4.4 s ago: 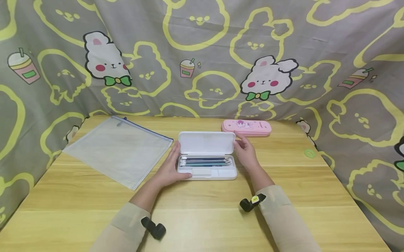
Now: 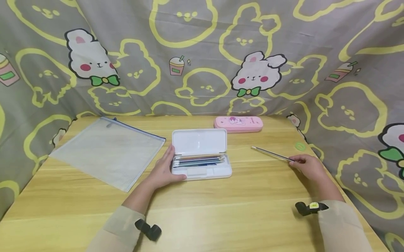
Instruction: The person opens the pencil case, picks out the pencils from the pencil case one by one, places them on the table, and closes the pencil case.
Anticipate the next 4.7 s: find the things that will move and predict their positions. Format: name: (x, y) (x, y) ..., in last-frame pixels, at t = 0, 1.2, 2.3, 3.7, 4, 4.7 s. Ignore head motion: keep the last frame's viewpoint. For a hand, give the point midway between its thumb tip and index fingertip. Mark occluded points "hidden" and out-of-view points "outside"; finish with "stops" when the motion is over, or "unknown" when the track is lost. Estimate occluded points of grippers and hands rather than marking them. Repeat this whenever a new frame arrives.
dark blue pencil with eraser: hidden hidden (196, 159) (232, 155) (254, 155) (269, 160)
right hand: (291, 161) (273, 152) (219, 161) (258, 158) (280, 160) (292, 166)

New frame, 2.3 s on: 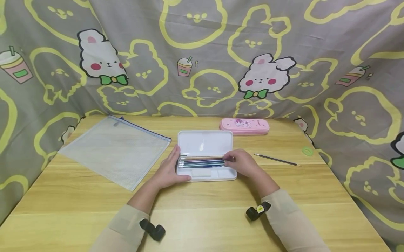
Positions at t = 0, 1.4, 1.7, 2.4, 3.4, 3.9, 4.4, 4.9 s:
dark blue pencil with eraser: (205, 161) (243, 158) (265, 159) (279, 164) stops
right hand: (224, 162) (265, 161) (287, 164) (299, 170) (289, 165) (253, 159) (225, 160) (221, 161)

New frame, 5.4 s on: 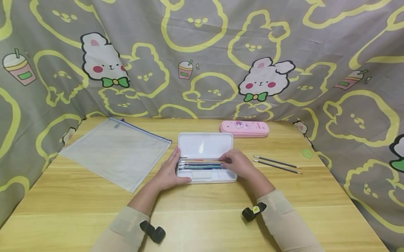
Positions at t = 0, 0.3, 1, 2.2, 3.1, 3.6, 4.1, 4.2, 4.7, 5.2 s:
tan pencil with eraser: (205, 161) (205, 161) (207, 160) (275, 169) (277, 170) (281, 173) stops
right hand: (221, 164) (221, 165) (225, 163) (294, 177) (293, 178) (278, 168) (241, 164) (235, 164) (221, 165) (220, 165)

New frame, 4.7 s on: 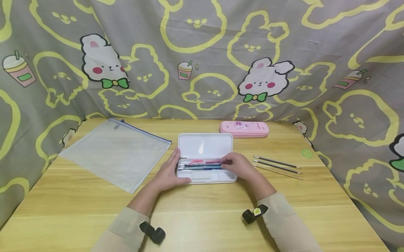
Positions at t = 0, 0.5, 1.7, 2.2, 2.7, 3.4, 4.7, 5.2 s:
black pencil with white lettering: (205, 165) (204, 164) (228, 163) (262, 168) (275, 174) (275, 175) stops
right hand: (221, 166) (220, 166) (249, 165) (283, 171) (297, 180) (295, 183) (230, 164) (225, 165)

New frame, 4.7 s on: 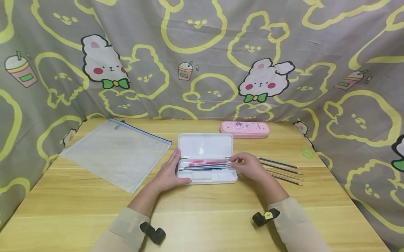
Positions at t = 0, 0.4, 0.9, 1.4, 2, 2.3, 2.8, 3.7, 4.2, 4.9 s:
red pencil with eraser: hidden hidden (204, 165) (205, 165) (204, 164) (205, 163) (208, 163) (263, 171) (277, 179) (276, 180)
right hand: (231, 164) (225, 166) (225, 167) (225, 167) (226, 167) (225, 167) (229, 165) (286, 179) (299, 190) (299, 190)

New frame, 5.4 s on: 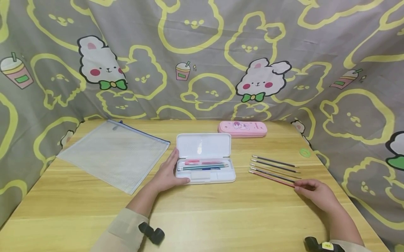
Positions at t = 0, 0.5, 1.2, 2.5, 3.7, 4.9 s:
teal pencil with eraser: (204, 166) (204, 166) (204, 166) (204, 165) (265, 173) (273, 183)
right hand: (296, 187) (262, 170) (226, 165) (224, 166) (287, 183) (297, 193)

